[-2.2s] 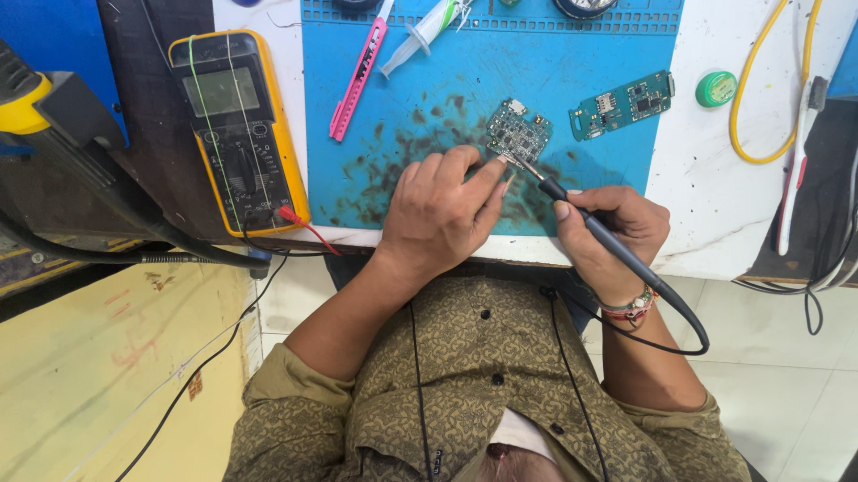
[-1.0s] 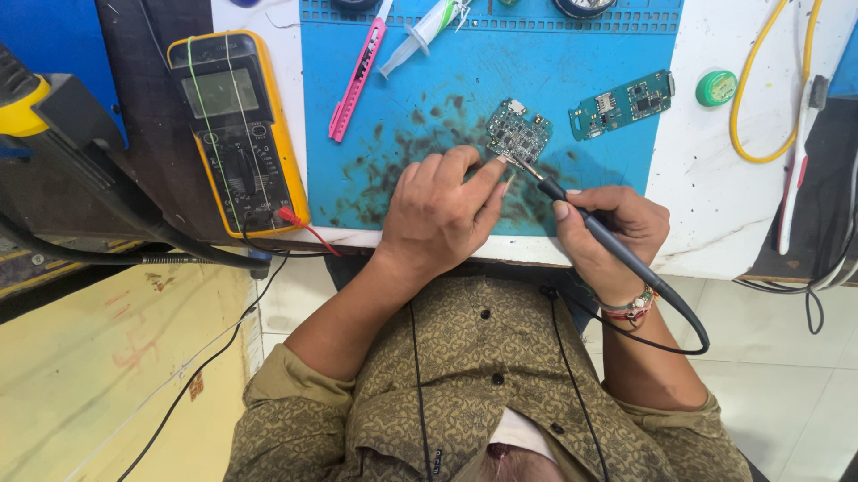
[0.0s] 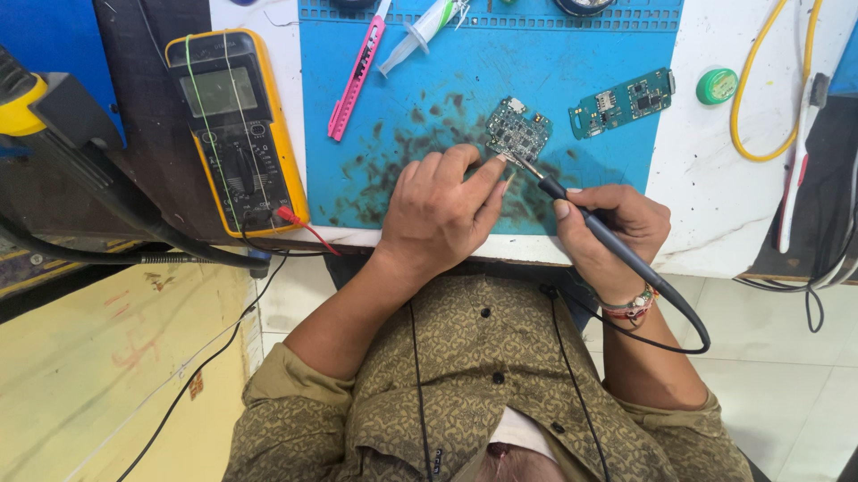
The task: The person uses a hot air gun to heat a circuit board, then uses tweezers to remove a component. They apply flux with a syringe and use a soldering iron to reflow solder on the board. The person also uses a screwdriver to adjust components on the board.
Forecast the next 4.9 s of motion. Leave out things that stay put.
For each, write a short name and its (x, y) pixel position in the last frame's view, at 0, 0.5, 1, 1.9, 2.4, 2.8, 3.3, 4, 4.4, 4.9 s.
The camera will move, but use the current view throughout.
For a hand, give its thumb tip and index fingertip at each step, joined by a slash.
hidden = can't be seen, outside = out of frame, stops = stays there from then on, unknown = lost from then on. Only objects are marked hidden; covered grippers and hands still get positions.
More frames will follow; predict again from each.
black soldering iron: (603, 234) (602, 235) (604, 234) (605, 235) (606, 236) (605, 236) (606, 235) (619, 235) (634, 226) (641, 232)
small square green circuit board: (519, 130) (518, 131) (520, 131) (521, 130) (521, 130) (521, 130) (521, 130) (522, 129) (529, 142) (521, 176)
right hand: (564, 200)/(574, 198) (562, 201)/(573, 199) (563, 202)/(574, 198) (565, 200)/(576, 199) (566, 201)/(577, 199) (565, 201)/(578, 199) (567, 201)/(579, 199) (589, 201)/(601, 195) (618, 195)/(631, 189) (626, 200)/(637, 188)

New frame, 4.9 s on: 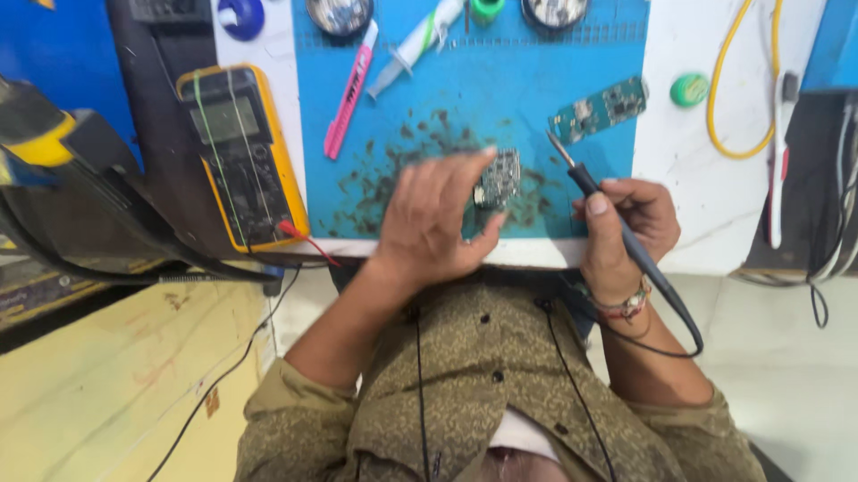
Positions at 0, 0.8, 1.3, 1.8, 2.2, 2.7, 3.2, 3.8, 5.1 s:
black soldering iron: (619, 228) (588, 237) (584, 236) (585, 236) (586, 236) (590, 236) (588, 236) (587, 237) (586, 230)
small square green circuit board: (497, 179) (489, 166) (487, 167) hidden hidden hidden (490, 166) (489, 167) (477, 148)
left hand: (498, 219)/(488, 146) (494, 209)/(473, 156) (494, 207)/(475, 155) unknown
right hand: (602, 197)/(612, 186) (546, 203)/(559, 200) (541, 200)/(556, 198) (542, 200)/(557, 200) (542, 199)/(556, 199) stops

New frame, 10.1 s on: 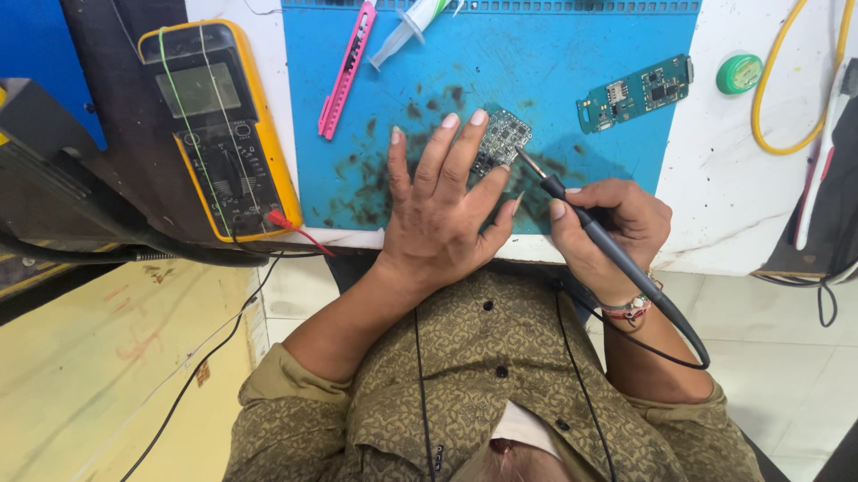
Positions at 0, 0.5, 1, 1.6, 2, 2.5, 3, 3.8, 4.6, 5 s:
black soldering iron: (603, 240) (602, 240) (603, 240) (603, 238) (627, 244) (648, 218) (586, 117) stops
flux syringe: (420, 16) (420, 16) (420, 16) (420, 16) (420, 16) (420, 16) (420, 16) (310, 163) (430, 120) (423, 100)
right hand: (561, 200)/(576, 197) (560, 199)/(576, 197) (562, 200)/(577, 196) (564, 197)/(580, 194) (589, 199)/(604, 196) (621, 180)/(643, 172) (606, 136)/(596, 86) (519, 195)/(527, 161) outside unknown

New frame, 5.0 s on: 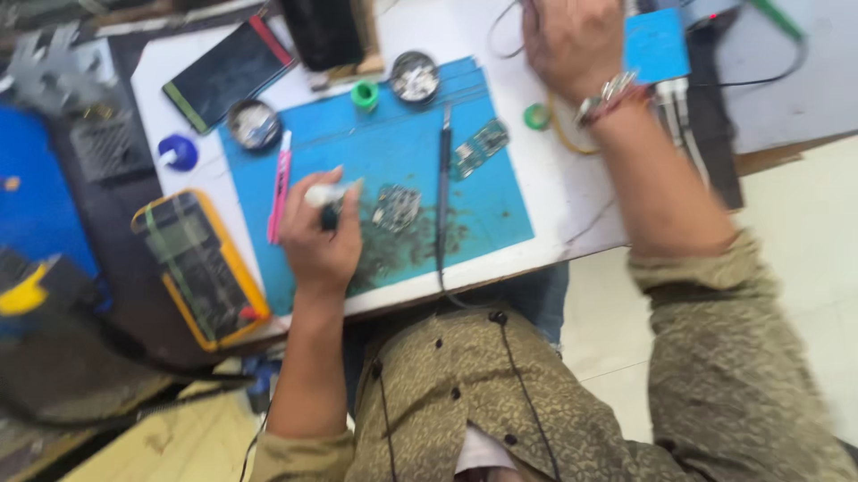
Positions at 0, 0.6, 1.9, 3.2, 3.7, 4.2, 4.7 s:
flux syringe: (326, 195) (329, 200) (360, 193) (348, 174) stops
metal tweezers: hidden hidden (439, 197) (515, 219) (491, 223) (479, 225) (476, 227)
left hand: (353, 189)/(340, 180) (357, 193)/(344, 179) (378, 195)/(365, 179) unknown

